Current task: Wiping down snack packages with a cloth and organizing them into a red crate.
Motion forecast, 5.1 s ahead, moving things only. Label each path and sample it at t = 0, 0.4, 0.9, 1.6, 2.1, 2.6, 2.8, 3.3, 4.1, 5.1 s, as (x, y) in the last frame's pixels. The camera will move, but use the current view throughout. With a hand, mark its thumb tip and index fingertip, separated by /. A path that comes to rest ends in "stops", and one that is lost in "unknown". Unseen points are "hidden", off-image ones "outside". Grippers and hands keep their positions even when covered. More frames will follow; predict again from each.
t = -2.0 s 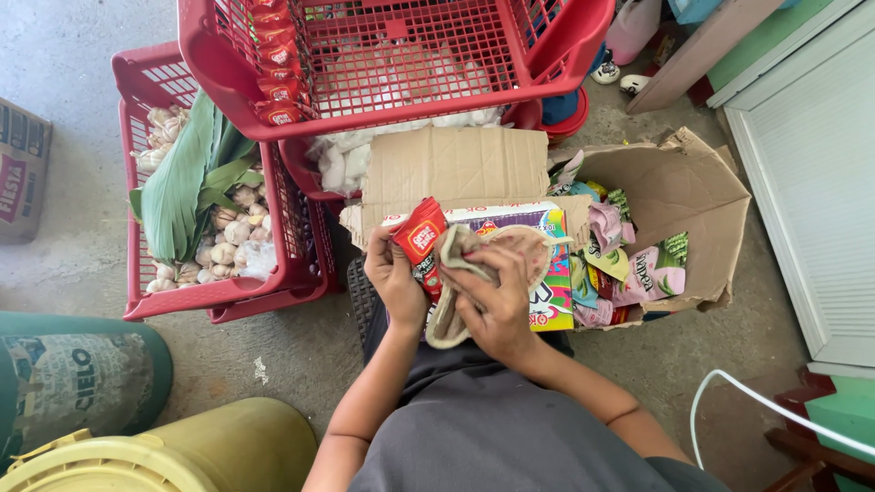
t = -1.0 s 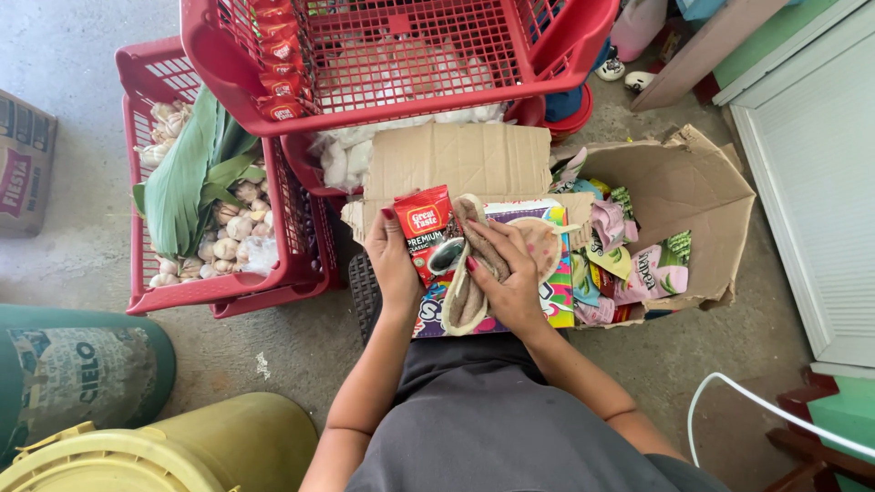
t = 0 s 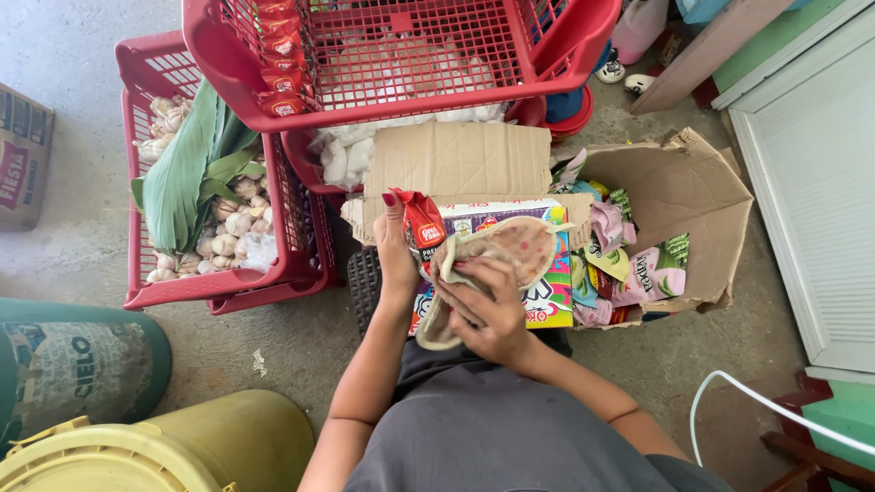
red Great Taste coffee sachet: (424, 230) (424, 236) (413, 235) (426, 240) (442, 261) (444, 263) (441, 263) (431, 258) (425, 225) (414, 219)
left hand: (387, 199)/(418, 219) (392, 203)/(428, 228) (365, 203)/(398, 218) (399, 219)/(426, 242) (419, 230)/(438, 257) (421, 232)/(431, 259) (418, 227)/(437, 256) (400, 213)/(435, 222) (393, 209)/(422, 214) (379, 203)/(410, 201)
right hand: (461, 303)/(456, 275) (465, 281)/(457, 253) (476, 297)/(467, 273) (470, 299)/(452, 271) (480, 284)/(462, 250) (479, 285)/(464, 249) (484, 282)/(472, 250) (502, 272)/(503, 232) (455, 288)/(441, 255) (459, 293)/(447, 276)

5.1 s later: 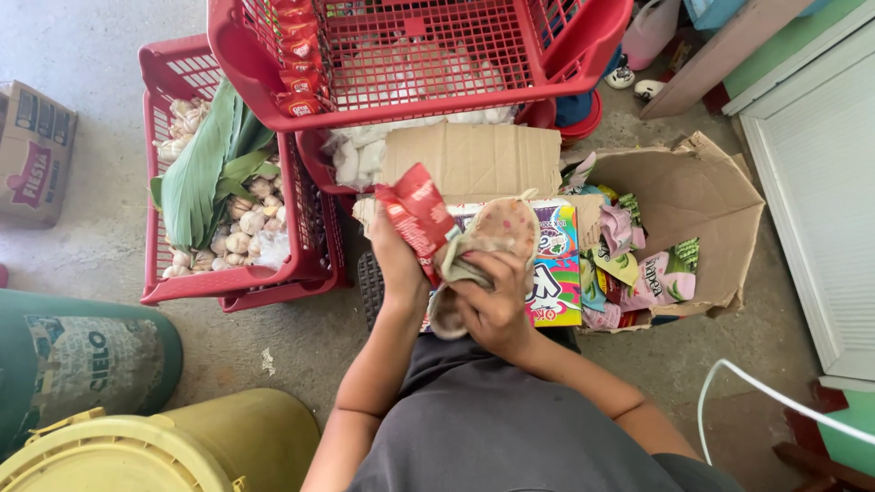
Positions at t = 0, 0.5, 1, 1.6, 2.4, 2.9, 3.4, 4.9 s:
red Great Taste coffee sachet: (418, 219) (400, 224) (393, 225) (384, 224) (404, 234) (432, 229) (425, 248) (440, 255)
beige dotted cloth: (484, 260) (485, 260) (476, 269) (475, 272) (475, 262) (479, 288) (471, 278) (480, 270)
left hand: (385, 203)/(414, 201) (355, 221)/(386, 201) (346, 225)/(374, 205) (337, 222)/(365, 203) (357, 228)/(381, 214) (385, 212)/(408, 201) (378, 207)/(415, 222) (405, 220)/(429, 249)
right hand: (462, 292)/(451, 274) (462, 286)/(453, 256) (458, 293)/(443, 265) (467, 290)/(448, 266) (483, 255)/(465, 242) (472, 259)/(479, 246) (464, 298)/(474, 272) (465, 292)/(473, 267)

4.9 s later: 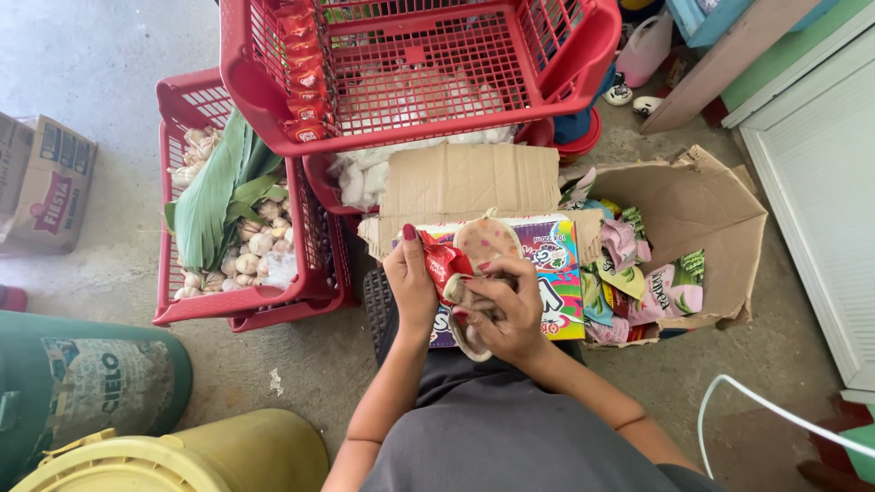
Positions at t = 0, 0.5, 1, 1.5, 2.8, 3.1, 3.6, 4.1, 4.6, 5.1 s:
red Great Taste coffee sachet: (443, 267) (446, 276) (468, 291) (457, 280) (406, 256) (411, 258) (423, 255) (433, 257) (438, 259) (458, 258)
left hand: (407, 232)/(431, 261) (411, 243)/(429, 266) (439, 250)/(447, 273) (426, 244)/(441, 267) (353, 224)/(386, 233) (362, 228)/(393, 236) (378, 223)/(407, 231) (395, 223)/(423, 239) (389, 224)/(421, 241) (395, 244)/(447, 223)
right hand: (467, 302)/(475, 277) (475, 292)/(481, 274) (481, 269)/(487, 254) (481, 283)/(481, 263) (474, 320)/(463, 299) (455, 305)/(450, 286) (452, 313)/(439, 297) (465, 287)/(459, 268) (490, 282)/(485, 249) (459, 290)/(480, 237)

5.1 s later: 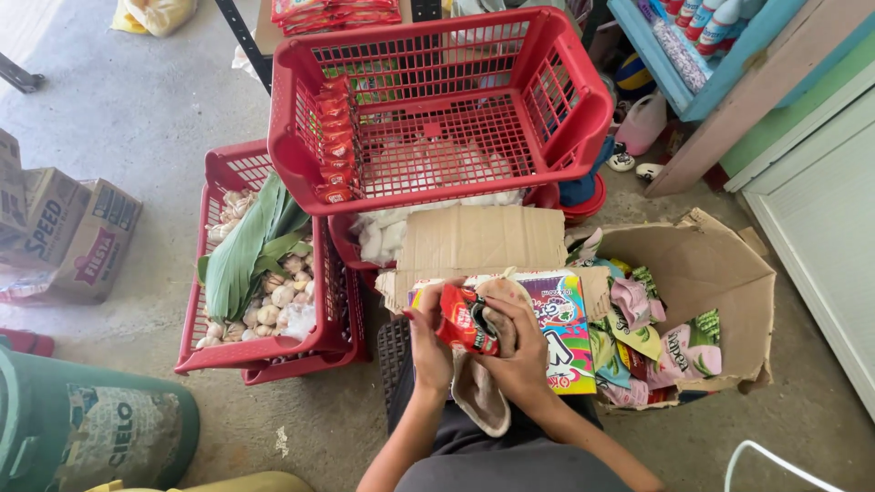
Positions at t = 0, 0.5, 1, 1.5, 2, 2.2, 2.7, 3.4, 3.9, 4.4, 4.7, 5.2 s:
red Great Taste coffee sachet: (465, 320) (437, 324) (451, 320) (461, 325) (487, 333) (471, 330) (459, 312) (462, 306) (474, 329) (481, 347) (457, 330) (472, 320)
beige dotted cloth: (492, 353) (493, 350) (493, 336) (496, 332) (496, 363) (485, 361) (484, 355) (486, 352) (489, 356) (492, 357) (487, 348) (477, 364)
left hand: (407, 306)/(456, 286) (384, 303)/(441, 292) (419, 284)/(449, 298) (434, 292)/(450, 300) (459, 304)/(473, 300) (435, 296)/(463, 307) (418, 281)/(447, 288) (423, 279)/(451, 283) (436, 299)/(459, 304) (452, 306)/(473, 327) (419, 294)/(443, 312) (437, 291)/(456, 301)
right hand: (466, 351)/(486, 300) (476, 365)/(480, 316) (472, 337)/(475, 324) (476, 338)/(471, 320) (490, 339)/(489, 330) (479, 356)/(484, 337) (468, 369)/(471, 357) (474, 360)/(474, 353) (483, 357)/(483, 349) (487, 352)/(490, 343) (468, 367)/(466, 361) (478, 332)/(479, 323)

